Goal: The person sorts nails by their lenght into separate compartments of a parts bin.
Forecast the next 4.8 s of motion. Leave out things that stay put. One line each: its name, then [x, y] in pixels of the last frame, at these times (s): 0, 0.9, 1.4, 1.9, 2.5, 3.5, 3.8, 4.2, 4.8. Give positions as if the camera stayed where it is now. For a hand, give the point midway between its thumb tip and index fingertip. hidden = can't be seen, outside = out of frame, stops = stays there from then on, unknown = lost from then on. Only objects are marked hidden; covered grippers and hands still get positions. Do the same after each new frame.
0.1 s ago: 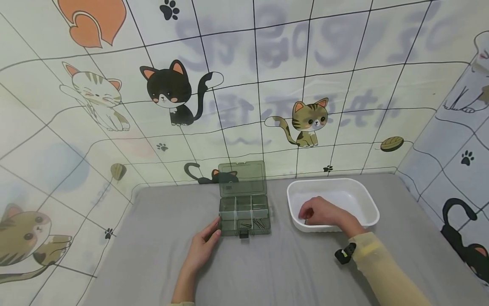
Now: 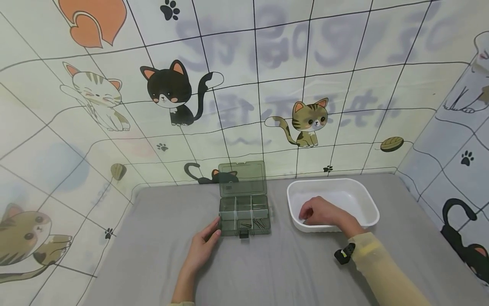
small metal nail: [305, 221] [301, 211] [300, 206] [294, 200] [265, 210] [246, 213] hidden hidden hidden
left hand: [223, 224] [223, 224] [223, 225] [223, 224] [223, 224] [224, 224] [223, 224] [219, 211] [223, 180]
right hand: [307, 221] [307, 215] [306, 208] [300, 204] [271, 212] [249, 215] [255, 209] [265, 186] [267, 174]

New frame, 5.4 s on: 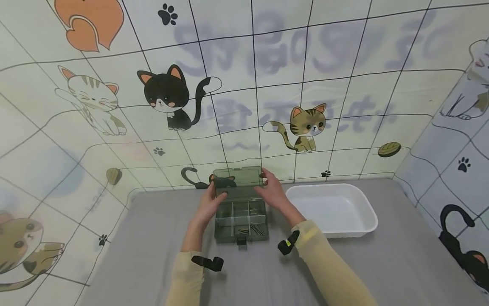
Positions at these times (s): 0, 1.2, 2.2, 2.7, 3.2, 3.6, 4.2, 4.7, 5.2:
translucent green parts bin with hinged lid: [241, 207] [241, 216] stops
left hand: [222, 187] [221, 196] [228, 222] stops
right hand: [262, 178] [260, 195] [257, 233] [257, 233] [248, 238] [244, 235] [245, 231] [246, 232] unknown

